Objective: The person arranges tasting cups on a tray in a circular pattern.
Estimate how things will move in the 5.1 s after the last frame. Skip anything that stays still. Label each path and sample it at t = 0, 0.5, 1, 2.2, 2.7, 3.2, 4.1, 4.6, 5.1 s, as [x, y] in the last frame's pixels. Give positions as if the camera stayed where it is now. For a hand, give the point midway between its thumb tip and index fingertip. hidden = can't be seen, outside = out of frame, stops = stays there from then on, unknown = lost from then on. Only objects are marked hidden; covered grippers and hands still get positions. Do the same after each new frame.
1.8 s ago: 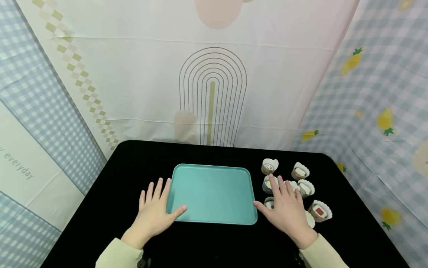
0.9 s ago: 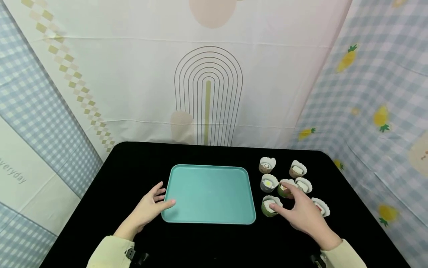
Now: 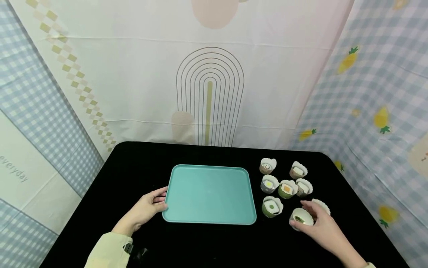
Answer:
white fluted paper cup with green sample: [301, 219] [300, 220] [301, 217] [252, 184] [235, 183] [228, 182] [223, 184] [222, 183] [215, 174]
right hand: [297, 209] [296, 217] [296, 214] [248, 182] [232, 180] [226, 180] [222, 184] [224, 184] [219, 175]

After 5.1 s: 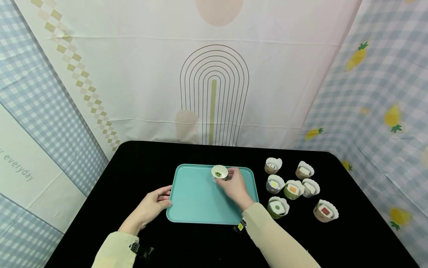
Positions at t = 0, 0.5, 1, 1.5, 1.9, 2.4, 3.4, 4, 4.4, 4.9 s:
right hand: [223, 174] [221, 171] [221, 170] [223, 170] [234, 172] [250, 176] [279, 196] [276, 205] [274, 208] [274, 207]

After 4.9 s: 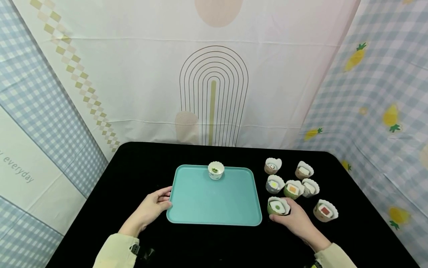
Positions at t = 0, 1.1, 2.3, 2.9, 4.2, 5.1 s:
green paper cup with green-centered sushi: [278, 208] [263, 193] [233, 181] [232, 180] stops
right hand: [274, 207] [258, 192] [232, 181] [230, 180] [231, 177] [251, 180]

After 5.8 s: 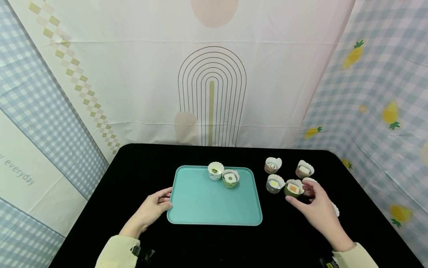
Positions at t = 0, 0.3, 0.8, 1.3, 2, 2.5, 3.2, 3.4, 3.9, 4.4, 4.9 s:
brown paper cup with red-centered sushi: [336, 210] [336, 210] [336, 210] [326, 208] [325, 208] [317, 204] [286, 197] [280, 197] [263, 195] [248, 193] [243, 191]
right hand: [296, 187] [315, 192] [324, 198] [325, 203] [321, 207] [314, 201] [282, 193] [276, 193] [259, 193] [246, 191] [241, 190]

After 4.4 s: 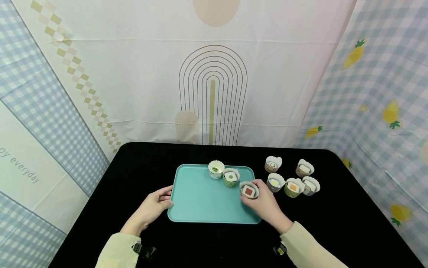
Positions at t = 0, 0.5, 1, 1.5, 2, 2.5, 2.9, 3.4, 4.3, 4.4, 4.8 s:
right hand: [246, 190] [241, 189] [239, 188] [243, 190] [244, 192] [244, 192] [243, 191] [247, 188] [300, 183] [303, 182] [313, 180]

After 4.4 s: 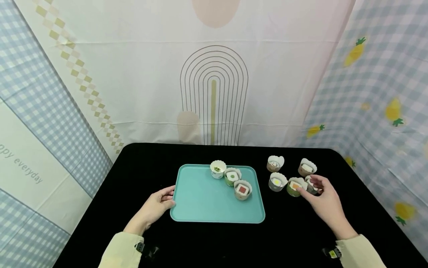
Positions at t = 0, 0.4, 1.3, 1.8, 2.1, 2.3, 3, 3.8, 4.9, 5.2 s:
gray paper cup with white sushi: [313, 186] [313, 186] [314, 184] [313, 184] [313, 184] [313, 185] [313, 185] [319, 179] [250, 202] [244, 205]
right hand: [306, 181] [315, 179] [317, 186] [309, 186] [311, 186] [311, 186] [313, 186] [319, 179] [249, 202] [244, 205]

